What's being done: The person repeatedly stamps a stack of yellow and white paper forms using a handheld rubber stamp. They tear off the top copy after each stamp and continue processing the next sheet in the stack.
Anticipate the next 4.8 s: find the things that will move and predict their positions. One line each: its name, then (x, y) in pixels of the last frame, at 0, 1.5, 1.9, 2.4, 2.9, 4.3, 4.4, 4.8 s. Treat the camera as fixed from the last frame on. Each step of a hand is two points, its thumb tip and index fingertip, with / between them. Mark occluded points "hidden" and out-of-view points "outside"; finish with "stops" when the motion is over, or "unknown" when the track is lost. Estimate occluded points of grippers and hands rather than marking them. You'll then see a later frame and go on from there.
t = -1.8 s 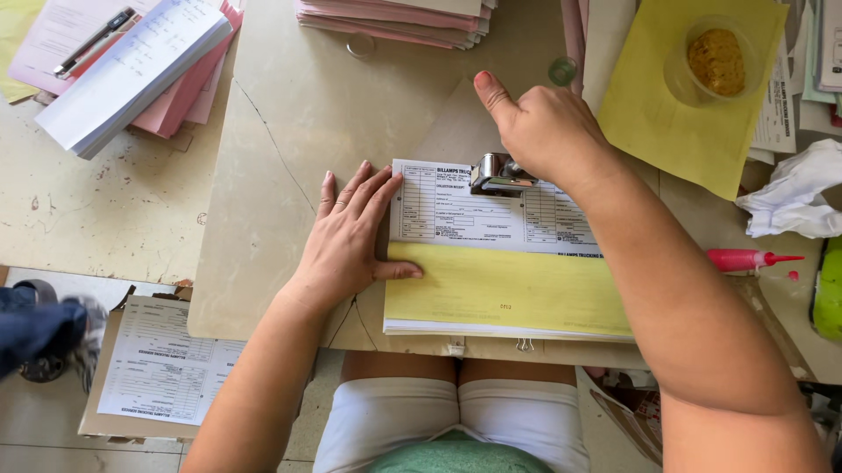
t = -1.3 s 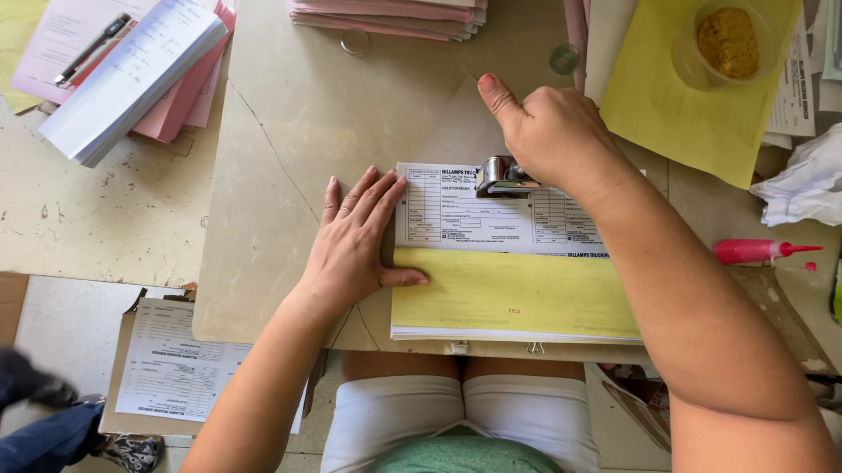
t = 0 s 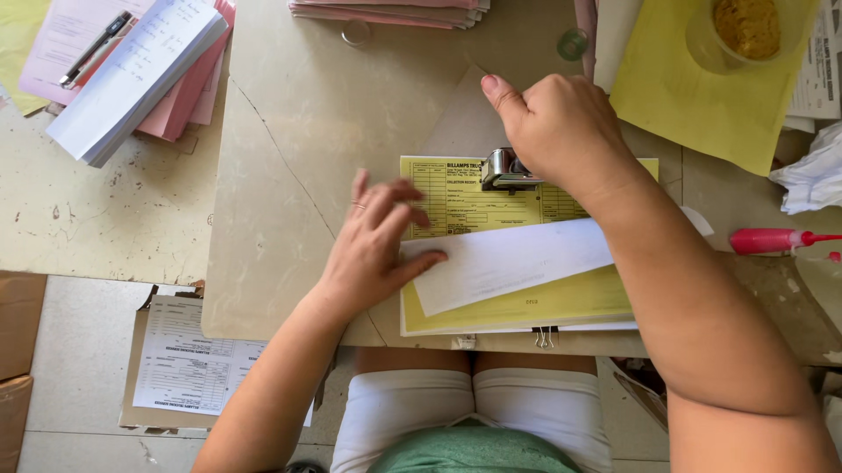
metal hand stamp: (509, 169) (501, 172) (521, 145) (508, 170) (506, 171) (501, 173) (511, 173) (508, 170)
left hand: (443, 253)/(422, 227) (449, 270)/(411, 173) (446, 264)/(431, 196) (420, 285)/(405, 270) (433, 246)/(409, 180) (445, 271)/(409, 173) (445, 273)/(426, 185) (451, 255)/(427, 236)
right hand: (488, 77)/(552, 146) (486, 100)/(532, 155) (520, 45)/(590, 119) (492, 82)/(555, 142) (491, 79)/(549, 146) (487, 99)/(533, 157) (501, 85)/(558, 149) (497, 85)/(552, 145)

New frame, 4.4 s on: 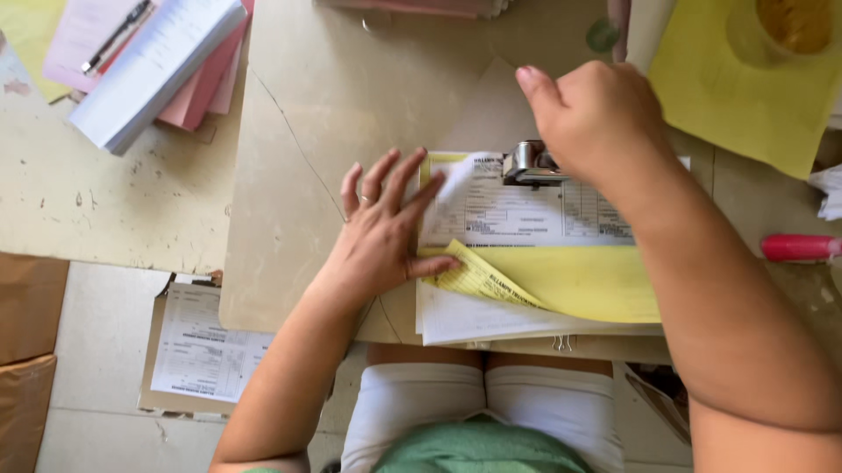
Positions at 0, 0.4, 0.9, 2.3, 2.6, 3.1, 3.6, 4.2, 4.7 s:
metal hand stamp: (531, 163) (528, 160) (537, 150) (536, 146) (527, 158) (528, 160) (527, 160) (541, 144) (549, 129)
left hand: (459, 265)/(441, 174) (467, 247)/(442, 227) (465, 251)/(444, 171) (442, 304)/(458, 295) (458, 253)/(431, 221) (461, 256)/(423, 158) (461, 255)/(427, 162) (468, 267)/(477, 228) (449, 223)/(442, 193)
right hand: (524, 68)/(583, 138) (520, 68)/(577, 134) (532, 49)/(578, 131) (529, 49)/(588, 125) (517, 66)/(578, 129) (518, 71)/(584, 128) (513, 85)/(569, 142) (547, 49)/(616, 113) (565, 13)/(621, 62)

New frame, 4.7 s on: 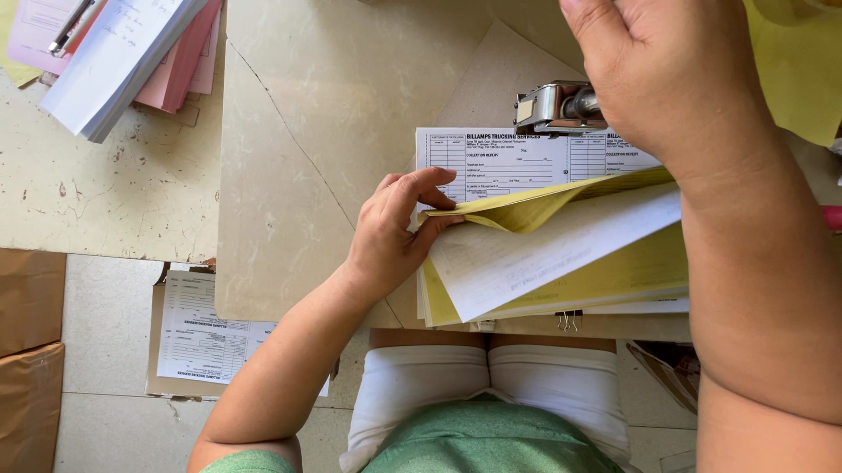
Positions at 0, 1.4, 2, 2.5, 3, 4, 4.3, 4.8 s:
metal hand stamp: (558, 109) (592, 101) (613, 120) (554, 139) (534, 142) (558, 113) (539, 139) (558, 116)
clipped stack of yellow and white forms: (555, 225) (577, 232) (574, 245) (552, 236) stops
left hand: (453, 211)/(445, 180) (449, 217)/(442, 230) (460, 270)/(468, 219) (458, 257)/(432, 140) (456, 258)/(423, 137) (463, 261)/(476, 203) (460, 268)/(480, 237) (451, 213)/(425, 158)
right hand: outside/(638, 34) outside/(677, 56) outside/(707, 73) (547, 31)/(614, 99) (520, 46)/(577, 108) outside/(642, 77) (530, 38)/(592, 107) (561, 8)/(625, 88)

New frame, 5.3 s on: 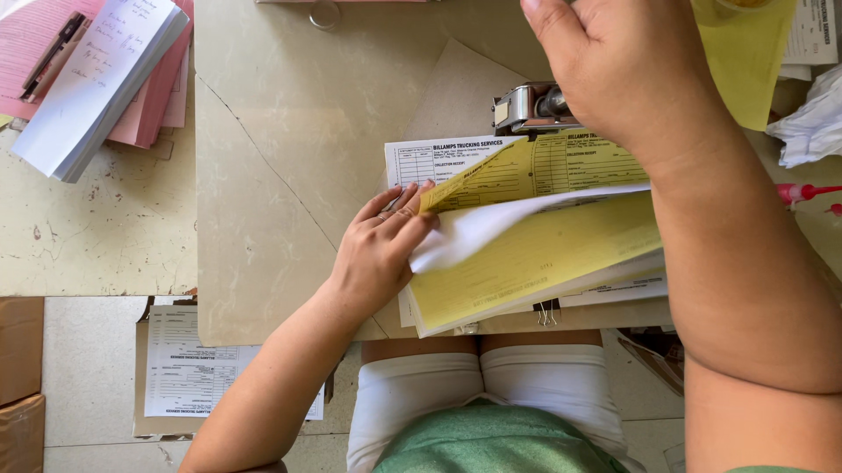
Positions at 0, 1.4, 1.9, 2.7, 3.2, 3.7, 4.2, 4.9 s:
metal hand stamp: (533, 108) (497, 148) (487, 154) (494, 148) (493, 151) (508, 122) (497, 153) (504, 143)
left hand: (384, 241)/(427, 221) (398, 237)/(444, 235) (415, 229)/(441, 232) (439, 245)/(395, 239) (439, 249)/(392, 158) (450, 299)/(463, 261) (444, 268)/(393, 157) (446, 294)/(449, 287)
right hand: (536, 0)/(596, 44) (479, 62)/(538, 119) (472, 75)/(523, 128) (477, 63)/(540, 114) (479, 66)/(543, 117) (511, 12)/(558, 49) (482, 66)/(543, 112) (485, 54)/(543, 116)

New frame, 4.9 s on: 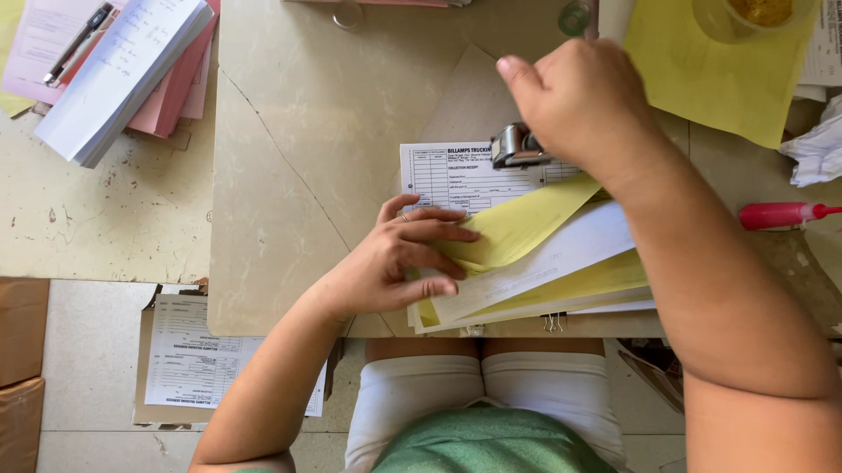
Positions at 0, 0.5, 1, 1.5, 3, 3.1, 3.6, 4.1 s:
metal hand stamp: (520, 147) (505, 158) (525, 131) (506, 157) (524, 129) (523, 134) (509, 156) (523, 132)
left hand: (456, 293)/(459, 286) (450, 270)/(405, 156) (456, 316)/(466, 282) (450, 261)/(403, 156) (457, 296)/(468, 250) (453, 291)/(462, 261) (455, 259)/(405, 160) (462, 278)/(479, 241)
right hand: (505, 59)/(560, 122) (494, 74)/(551, 128) (517, 36)/(575, 103) (494, 74)/(555, 120) (523, 29)/(570, 99) (517, 37)/(567, 108) (496, 70)/(560, 120) (511, 40)/(570, 108)

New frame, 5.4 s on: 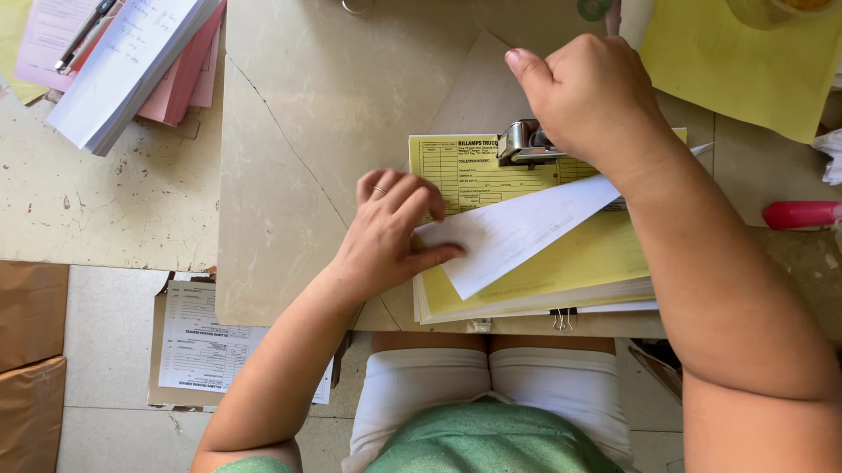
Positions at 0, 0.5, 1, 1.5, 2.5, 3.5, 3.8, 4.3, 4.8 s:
metal hand stamp: (528, 143) (524, 146) (522, 148) (528, 136) (529, 138) (523, 149) (542, 121) (526, 152) (520, 147)
left hand: (465, 250)/(437, 215) (463, 263)/(418, 145) (463, 263)/(424, 152) (463, 303)/(466, 264) (463, 252)/(431, 159) (465, 253)/(421, 147) (471, 271)/(478, 217) (463, 255)/(444, 202) (461, 261)/(426, 152)
right hand: (516, 51)/(578, 109) (510, 57)/(576, 111) (516, 56)/(567, 120) (526, 38)/(587, 104) (524, 42)/(579, 117) (510, 60)/(558, 122) (553, 15)/(625, 81) (516, 68)/(544, 130) (515, 66)/(549, 124)

